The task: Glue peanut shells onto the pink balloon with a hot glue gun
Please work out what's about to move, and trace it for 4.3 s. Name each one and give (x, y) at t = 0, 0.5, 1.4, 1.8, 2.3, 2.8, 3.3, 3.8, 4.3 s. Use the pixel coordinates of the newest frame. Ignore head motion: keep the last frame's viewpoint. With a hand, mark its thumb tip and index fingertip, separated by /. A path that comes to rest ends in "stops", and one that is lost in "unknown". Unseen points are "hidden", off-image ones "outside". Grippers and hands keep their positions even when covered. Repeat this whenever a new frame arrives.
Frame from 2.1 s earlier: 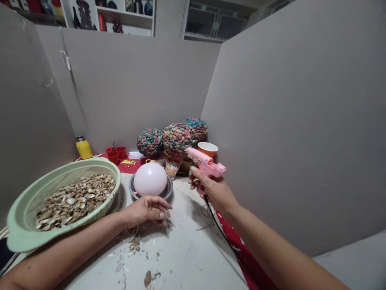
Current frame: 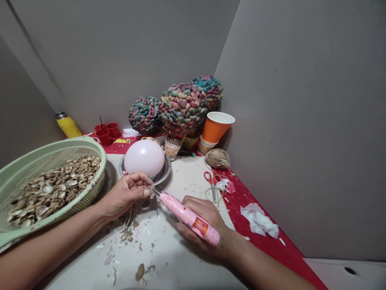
peanut shell: (152, 192) (152, 192) (152, 190) (151, 188) (150, 187) (150, 186) (149, 184) (150, 184) (152, 188)
left hand: (154, 193)/(151, 185) (154, 193)/(152, 184) (152, 191)/(149, 179) (151, 190)/(149, 178) (151, 189)/(149, 176) (150, 186)/(148, 175) (149, 185)/(148, 174) (150, 185)/(147, 174) (152, 189)/(149, 177)

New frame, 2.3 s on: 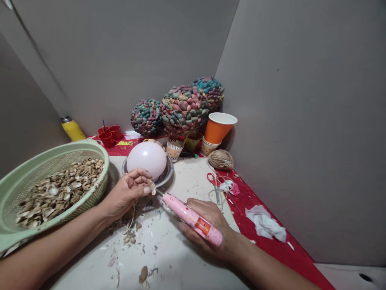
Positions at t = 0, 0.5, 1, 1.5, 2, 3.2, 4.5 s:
pink hot glue gun: (191, 217) (191, 219) (190, 219) (189, 221) (190, 219) (202, 200) (199, 205)
peanut shell: (153, 188) (152, 187) (152, 185) (152, 186) (154, 189) (146, 183) (119, 174)
left hand: (153, 190)/(151, 178) (152, 188)/(150, 177) (152, 187)/(150, 176) (153, 187)/(150, 176) (154, 191)/(151, 178) (146, 183)/(140, 170) (118, 172)/(111, 162)
right hand: (178, 221)/(191, 230) (177, 223)/(192, 229) (177, 222)/(191, 230) (176, 224)/(188, 232) (178, 221)/(191, 231) (191, 201)/(204, 211) (139, 161)/(156, 134)

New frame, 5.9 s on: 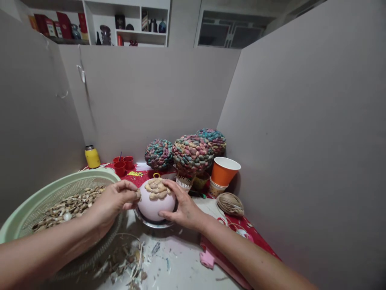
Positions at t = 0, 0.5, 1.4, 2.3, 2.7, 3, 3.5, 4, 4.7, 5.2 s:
peanut shell: (139, 194) (145, 193) (148, 194) (146, 194) (145, 194) (145, 196) (146, 195) (148, 196) hidden hidden
left hand: (144, 196)/(137, 193) (150, 193)/(142, 192) (151, 195)/(146, 193) (152, 195)/(146, 192) (148, 201)/(143, 192) (147, 200)/(143, 196) (150, 198)/(145, 196) (152, 199)/(145, 194) (159, 177)/(161, 183) (162, 182)/(164, 183)
right hand: (160, 214)/(161, 182) (160, 215)/(161, 183) (160, 216)/(161, 183) (160, 216)/(161, 183) (161, 217)/(162, 184) (160, 218)/(161, 184) (161, 217)/(161, 184) (161, 217)/(162, 183) (164, 213)/(160, 180) (164, 200)/(160, 197)

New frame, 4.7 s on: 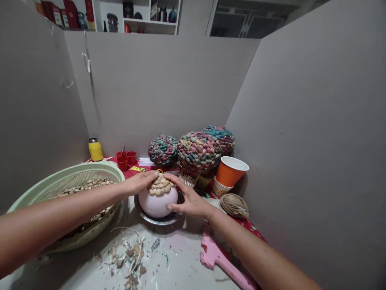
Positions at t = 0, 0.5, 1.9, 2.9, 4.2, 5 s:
pink hot glue gun: (216, 254) (216, 254) (211, 245) (268, 226) hidden hidden
left hand: (162, 173)/(164, 179) (165, 179)/(167, 180) (163, 174)/(161, 174) (109, 172)/(107, 160) (70, 198)/(77, 195) (72, 204)/(71, 201)
right hand: (166, 209)/(163, 176) (167, 197)/(163, 193) (223, 261)/(221, 242) (274, 251)/(257, 227) unknown

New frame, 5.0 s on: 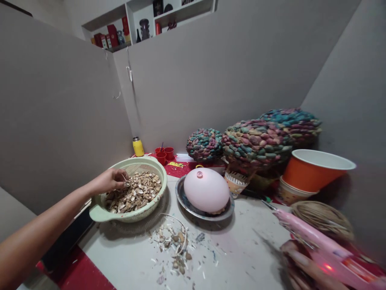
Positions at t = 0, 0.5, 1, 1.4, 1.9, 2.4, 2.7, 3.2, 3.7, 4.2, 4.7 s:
pink hot glue gun: hidden (345, 261) (316, 250) (296, 249) (297, 248) (298, 249) (286, 251) (302, 254) (307, 265) (297, 271) (294, 270)
peanut shell: (127, 184) (215, 233) (275, 252) (264, 254) (258, 236) (259, 245) (259, 256) (256, 246) (237, 213) stops
left hand: (129, 186)/(127, 184) (227, 245)/(219, 226) (287, 254)/(274, 240) (269, 253)/(261, 245) (259, 236)/(248, 225) (260, 236)/(250, 237) (265, 257)/(251, 250) (260, 248)/(250, 239) (240, 215)/(231, 209) (240, 216)/(233, 209) (243, 217)/(235, 210)

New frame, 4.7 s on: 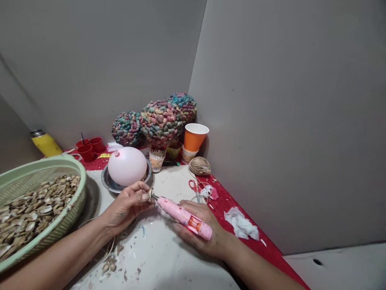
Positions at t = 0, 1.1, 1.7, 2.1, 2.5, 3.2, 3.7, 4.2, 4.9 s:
right hand: (171, 225)/(184, 229) (173, 222)/(190, 228) (173, 218)/(190, 227) (173, 218)/(191, 227) (173, 219)/(189, 228) (172, 221)/(189, 229) (172, 224)/(189, 232) (171, 228)/(183, 236) (172, 227)/(186, 236)

